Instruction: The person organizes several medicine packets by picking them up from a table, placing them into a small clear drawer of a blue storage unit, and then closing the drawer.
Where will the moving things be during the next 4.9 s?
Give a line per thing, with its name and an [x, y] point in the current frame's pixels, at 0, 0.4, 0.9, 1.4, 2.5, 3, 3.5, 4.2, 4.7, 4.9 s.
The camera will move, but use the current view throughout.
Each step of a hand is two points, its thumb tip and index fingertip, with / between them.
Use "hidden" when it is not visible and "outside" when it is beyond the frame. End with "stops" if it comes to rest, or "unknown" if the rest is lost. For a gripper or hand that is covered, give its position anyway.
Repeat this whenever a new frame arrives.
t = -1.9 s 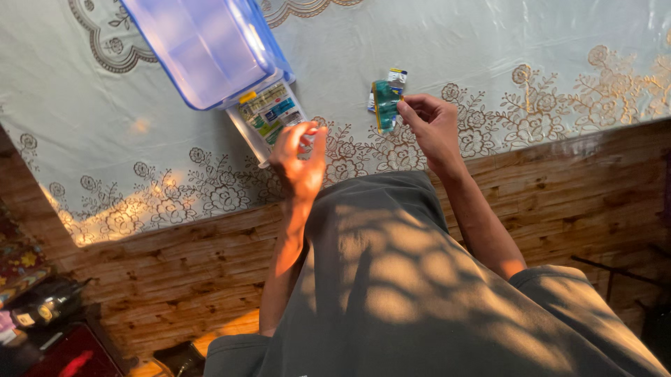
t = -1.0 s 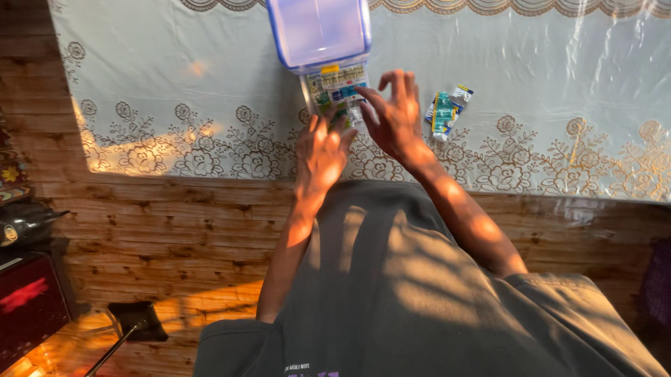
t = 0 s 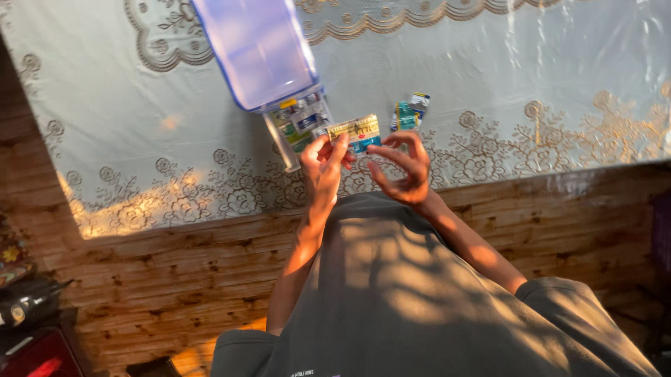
cream and blue medicine packet: [355, 135] [398, 129] [410, 124] stops
small silver medicine packet: [319, 136] [319, 136] [319, 136] [319, 136] [326, 132] [397, 130] [421, 112] stops
bright green medicine packet: [294, 134] [294, 134] [294, 134] [294, 134] [294, 134] [294, 134] [294, 134] [294, 134] [298, 142] [310, 135]
left hand: [345, 136]/[347, 141] [393, 132]/[395, 132] [313, 138]/[303, 132] [312, 168]/[305, 163] [318, 155]/[303, 141] [389, 141]/[388, 141] [378, 140]/[376, 135] [304, 167]/[306, 164] [295, 174]/[295, 171] [300, 166]/[287, 157]
right hand: [373, 164]/[373, 149] [424, 142]/[425, 133] [419, 135]/[427, 126] [323, 144]/[323, 137] [328, 132]/[328, 122] [407, 135]/[404, 135] [433, 115]/[431, 112] [331, 139]/[333, 133] [310, 145]/[312, 134] [323, 145]/[331, 133]

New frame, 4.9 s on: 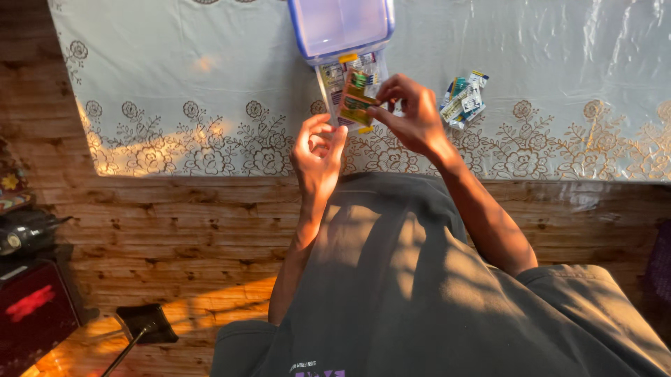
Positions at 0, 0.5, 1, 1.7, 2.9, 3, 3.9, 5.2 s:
bright green medicine packet: [358, 98] [471, 115] [504, 114] [463, 110] [473, 81] stops
yellow-green foil medicine packet: [333, 78] [333, 78] [333, 78] hidden [341, 62] [343, 60] [537, 77] [487, 78]
white foil packet with blue bands: [360, 88] [360, 88] [360, 88] [360, 88] [360, 88] [360, 88] [360, 88] [344, 73]
left hand: [344, 130]/[331, 118] [445, 131]/[443, 129] [476, 130]/[473, 129] [348, 108]/[340, 91] [345, 81]/[345, 69] [343, 77]/[348, 64] [511, 111]/[513, 92] [342, 88]/[327, 72]
right hand: [370, 112]/[381, 100] [484, 127]/[478, 123] [519, 121]/[516, 117] [446, 125]/[451, 118] [429, 111]/[422, 116] [442, 112]/[436, 115] [528, 94]/[520, 89] [406, 109]/[404, 103]

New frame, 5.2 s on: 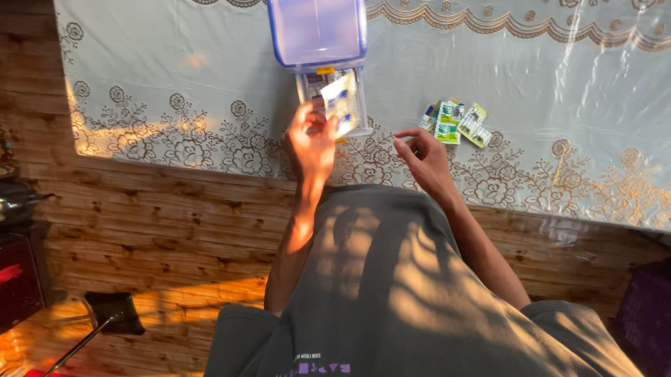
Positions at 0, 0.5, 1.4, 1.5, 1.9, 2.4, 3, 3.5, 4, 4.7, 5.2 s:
yellow-green foil medicine packet: [474, 126] [474, 126] [484, 115] [486, 115] [489, 114] [476, 104] stops
white foil packet with blue bands: [340, 104] [400, 131] [444, 115] [443, 118] [444, 111] [483, 107] [447, 113] [453, 123] [470, 111] stops
silver foil packet with maroon edges: hidden [346, 68] [346, 68] [346, 68] [346, 68] [346, 68] [346, 68] [339, 70] [456, 123] [484, 121] [428, 130]
left hand: [336, 118]/[324, 102] [384, 133]/[384, 141] [433, 114]/[428, 113] [431, 119]/[425, 112] [420, 130]/[414, 124] [350, 99]/[345, 91] [327, 84]/[330, 76] [333, 78]/[335, 72] [423, 150]/[443, 140] [452, 135]/[447, 135] [412, 128]/[412, 123]
right hand: [397, 142]/[396, 136] [414, 140]/[405, 141] [465, 137]/[479, 126] [464, 136]/[479, 130] [454, 135]/[477, 131] [464, 121]/[476, 118] [440, 129]/[446, 129] [436, 137]/[438, 139] [469, 135]/[447, 142] [480, 139]/[474, 133] [439, 127]/[435, 124]

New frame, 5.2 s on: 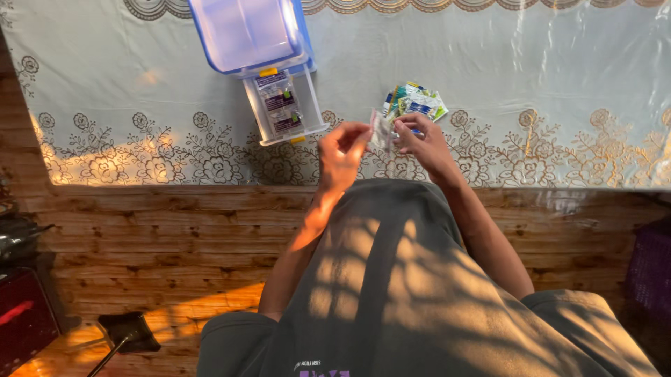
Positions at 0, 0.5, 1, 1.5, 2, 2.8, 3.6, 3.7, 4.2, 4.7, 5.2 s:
silver foil packet with maroon edges: [384, 133] [415, 119] [406, 122] stops
long silver and purple medicine strip: [279, 103] [279, 103] [269, 97] [331, 122] [447, 113] [422, 111] [432, 118] [428, 124] [452, 120] [438, 127] [325, 133]
left hand: [368, 132]/[368, 127] [311, 113]/[302, 109] [294, 115]/[285, 116] [351, 151]/[344, 142] [412, 145]/[401, 123] [384, 142]/[380, 134] [397, 141]/[388, 132] [405, 142]/[390, 130] [429, 136]/[424, 136] [417, 144]/[417, 139] [304, 149]/[287, 134]
right hand: [399, 126]/[396, 123] [423, 115]/[431, 95] [346, 146]/[348, 134] [361, 122]/[347, 131] [449, 131]/[436, 121] [430, 119]/[450, 90] [435, 126]/[455, 104] [432, 128]/[443, 111] [476, 128]/[471, 111] [465, 134]/[462, 116] [339, 126]/[336, 119]

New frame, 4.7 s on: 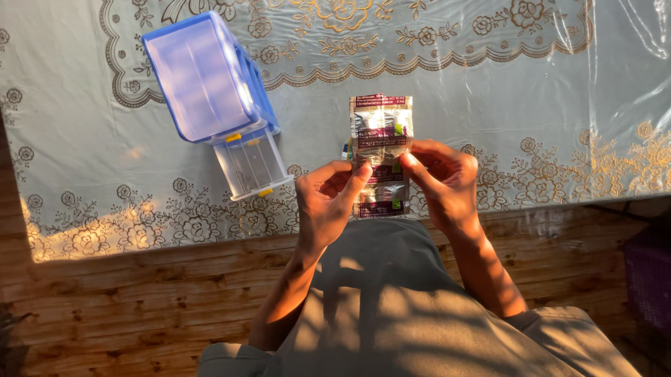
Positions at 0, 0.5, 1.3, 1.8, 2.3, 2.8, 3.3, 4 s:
silver foil packet with maroon edges: [366, 161] [366, 161] [366, 161] [383, 160] [396, 160] [409, 142] [396, 144] [276, 172]
long silver and purple medicine strip: [381, 155] [302, 177] [264, 156] [263, 167] stops
left hand: [367, 170]/[368, 168] [283, 194]/[268, 182] [272, 204]/[259, 197] [335, 187]/[330, 182] [384, 171]/[374, 158] [397, 154]/[396, 159] [385, 161]/[382, 168] [271, 191]/[268, 192]
right hand: [406, 160]/[402, 147] [311, 171]/[309, 166] [272, 140]/[274, 141] [371, 142]/[375, 144] [396, 167]/[413, 157] [419, 150]/[426, 143] [416, 152]/[426, 142] [288, 191]/[281, 184]

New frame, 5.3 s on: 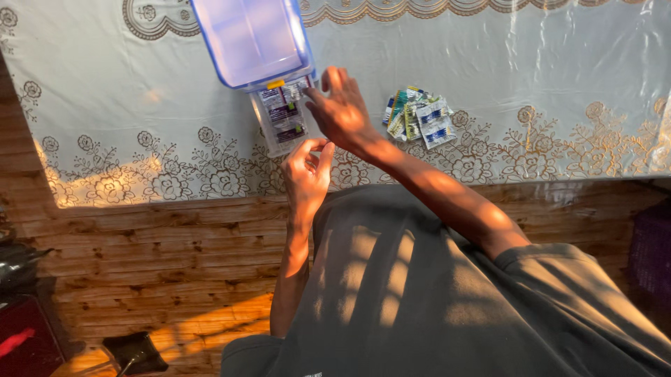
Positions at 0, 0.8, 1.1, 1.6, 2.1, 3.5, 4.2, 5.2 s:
yellow-green foil medicine packet: [414, 116] [414, 116] [414, 116] [414, 116] [414, 116] [414, 116] [412, 121] [464, 126]
white foil packet with blue bands: [435, 124] [432, 136] [459, 116] [465, 122] [318, 150] [280, 120] [307, 125] [307, 125]
silver foil packet with maroon edges: [297, 93] [284, 99] [284, 99] [284, 99] [284, 99] hidden hidden hidden
left hand: [332, 144]/[327, 144] [418, 139]/[407, 121] [441, 122]/[433, 119] [432, 124]/[430, 123] [307, 148]/[308, 145] [299, 121]/[293, 124] [406, 138]/[395, 114] [446, 128]/[441, 126]
right hand: [311, 108]/[306, 88] [432, 134]/[441, 129] [467, 120]/[472, 117] [472, 134]/[487, 121] [334, 176]/[331, 154] [404, 125]/[406, 121] [414, 139]/[424, 122] [494, 113]/[501, 99]

